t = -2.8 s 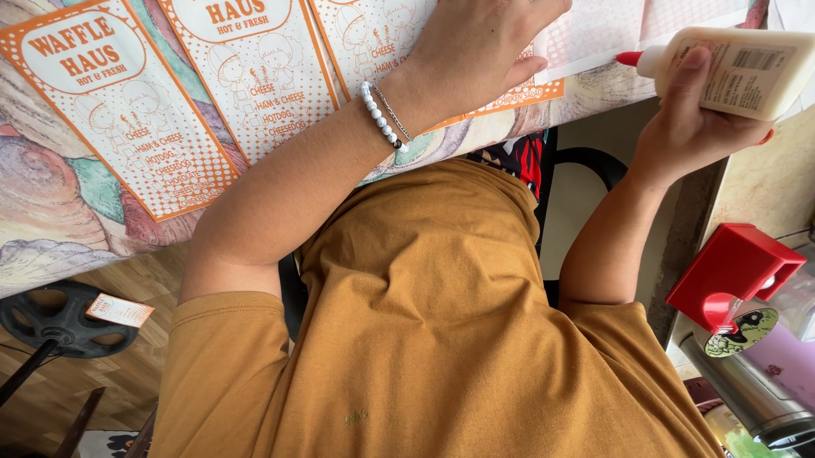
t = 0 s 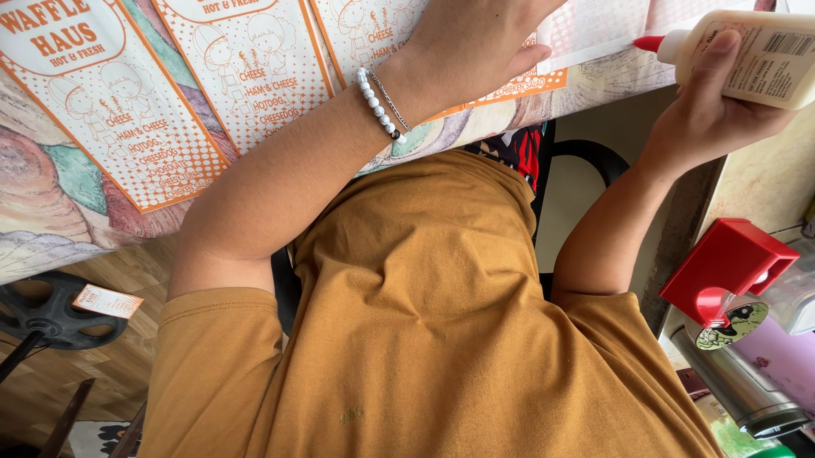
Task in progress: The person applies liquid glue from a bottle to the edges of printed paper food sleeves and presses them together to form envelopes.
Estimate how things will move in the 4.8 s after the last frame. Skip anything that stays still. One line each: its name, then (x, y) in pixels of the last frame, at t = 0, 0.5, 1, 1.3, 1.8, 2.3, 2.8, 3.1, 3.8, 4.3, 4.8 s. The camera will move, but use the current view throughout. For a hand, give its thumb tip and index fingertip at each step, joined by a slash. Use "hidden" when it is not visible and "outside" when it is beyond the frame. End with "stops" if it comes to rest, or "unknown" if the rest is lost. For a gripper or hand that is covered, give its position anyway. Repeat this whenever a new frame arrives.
white glue bottle with red nozzle: (745, 57) (754, 70) (778, 100) (785, 85) (805, 37) outside (803, 59) (810, 68) (643, 74) (636, 82) (693, 69)
orange and white Waffle Haus paper sleeve: hidden (621, 26) (635, 31) (705, 39) (746, 29) outside outside outside outside outside (628, 1)
right hand: (732, 40)/outside (742, 55)/(812, 61) (791, 92)/outside outside/(799, 64) unknown

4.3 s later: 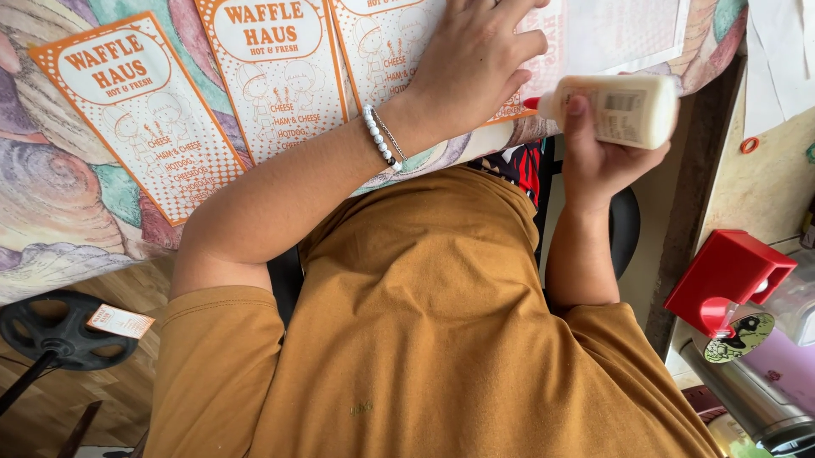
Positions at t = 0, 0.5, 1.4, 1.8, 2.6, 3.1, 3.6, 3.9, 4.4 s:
white glue bottle with red nozzle: (611, 109) (664, 97) (671, 96) (717, 88) (719, 90) (753, 75) (735, 90) (762, 82) (763, 75)
orange and white Waffle Haus paper sleeve: (599, 36) (594, 42) (591, 49) (590, 50) (586, 55) (593, 56) (592, 61) stops
left hand: (528, 77)/(529, 58) (526, 71)/(521, 56) (523, 73)/(521, 61) (517, 72)/(514, 67) (514, 71)/(512, 69) (514, 72)/(516, 70) stops
right hand: (579, 100)/(639, 92) (638, 83)/(695, 77) (647, 81)/(710, 81) (699, 70)/(753, 71) (702, 72)/(762, 74) (759, 59)/(799, 60) (722, 73)/(782, 74) (776, 68)/(788, 68) (777, 61)/(784, 57)

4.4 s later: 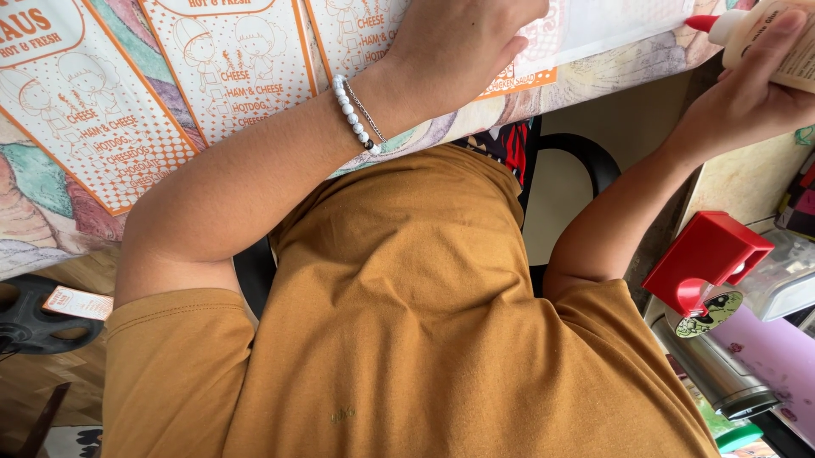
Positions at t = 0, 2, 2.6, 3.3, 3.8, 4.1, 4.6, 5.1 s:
orange and white Waffle Haus paper sleeve: (601, 23) outside outside outside outside outside (744, 40) (631, 66)
left hand: (520, 39)/(520, 28) outside (354, 436)/(364, 259) outside outside outside (480, 14)/outside (520, 83)/(575, 18)
right hand: (795, 24)/(800, 20) outside (245, 76)/outside unknown

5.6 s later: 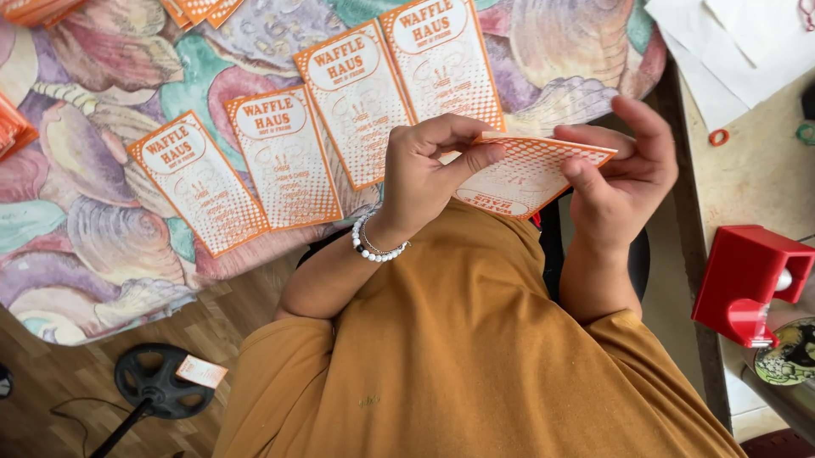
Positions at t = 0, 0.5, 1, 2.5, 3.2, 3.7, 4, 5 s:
orange and white Waffle Haus paper sleeve: (528, 172) (498, 170) (485, 179) (486, 166) (474, 169) (456, 175) (455, 174) (455, 157)
left hand: (501, 152)/(492, 137) (476, 149)/(477, 138) (463, 164)/(455, 165) (452, 141)/(444, 139) (449, 162)/(440, 144) (473, 144)/(477, 144) (471, 153)/(473, 146) (494, 164)/(470, 107)
right hand: (564, 164)/(617, 104) (559, 143)/(629, 96) (555, 148)/(631, 93) (552, 130)/(566, 122) (554, 131)/(566, 125) (512, 151)/(550, 80) (519, 122)/(527, 128) (512, 116)/(510, 111)

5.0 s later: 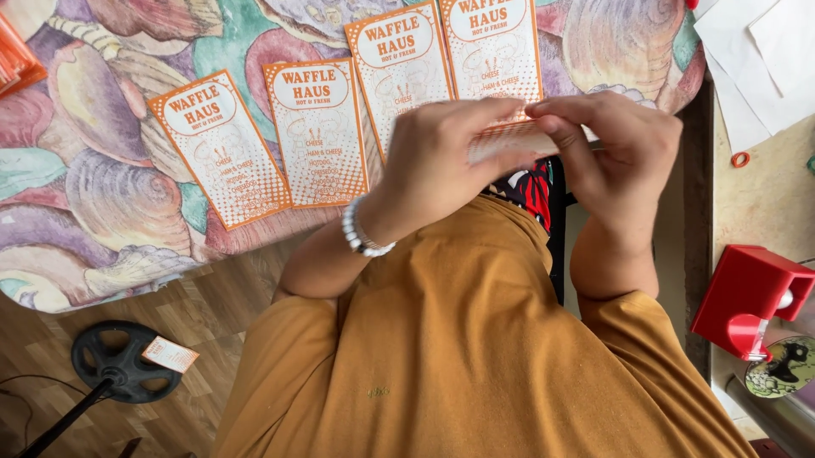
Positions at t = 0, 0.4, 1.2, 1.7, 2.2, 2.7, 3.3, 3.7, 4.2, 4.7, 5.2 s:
orange and white Waffle Haus paper sleeve: (516, 137) (527, 112) (546, 127) (547, 134) (547, 131) (540, 127) (526, 139) (532, 135) (532, 125) (498, 139) (492, 110)
left hand: (525, 157)/(510, 97) (448, 101)/(447, 102) (448, 100)/(448, 96) (447, 103)/(446, 104) (448, 104)/(448, 103) (449, 100)/(452, 96) (452, 102)/(456, 102) (443, 100)/(446, 100) (449, 105)/(454, 103) (456, 108)/(455, 114) (410, 94)/(415, 95)
right hand: (553, 110)/(549, 106) (617, 110)/(689, 32) (640, 107)/(759, 48) (649, 107)/(770, 44) (645, 109)/(732, 56) (647, 96)/(663, 89) (622, 98)/(691, 61) (639, 114)/(747, 55) (643, 106)/(713, 47) (555, 95)/(566, 102) (551, 157)/(555, 100)

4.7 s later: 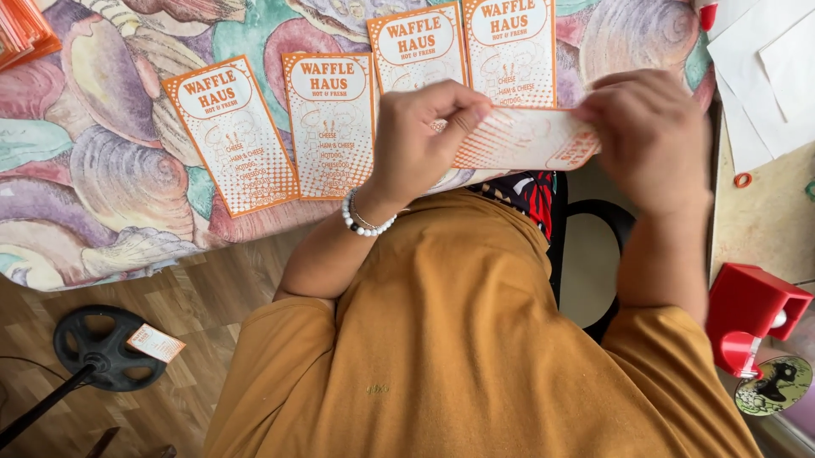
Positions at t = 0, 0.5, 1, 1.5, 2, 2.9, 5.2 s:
white glue bottle with red nozzle: (707, 10) (707, 10) (707, 10) (707, 10) (707, 10) (707, 10) (687, 102)
orange and white Waffle Haus paper sleeve: (528, 137) (527, 108) (620, 37) (616, 29) (630, 26) stops
orange and white Waffle Haus paper sleeve: (511, 56) (511, 56) (511, 56) (523, 52) (514, 76) (528, 86) (593, 59)
left hand: (486, 105)/(483, 112) (439, 89)/(443, 91) (532, 146)/(526, 99) (523, 109)/(523, 113) (466, 134)/(463, 125) (448, 127)/(446, 116) (571, 105)/(571, 111)
right hand: (579, 100)/(589, 108) (570, 161)/(575, 107) (675, 4)/(715, 8) (603, 64)/(640, 36) (605, 53)/(620, 46) (544, 130)/(591, 93) (661, 107)/(680, 96)

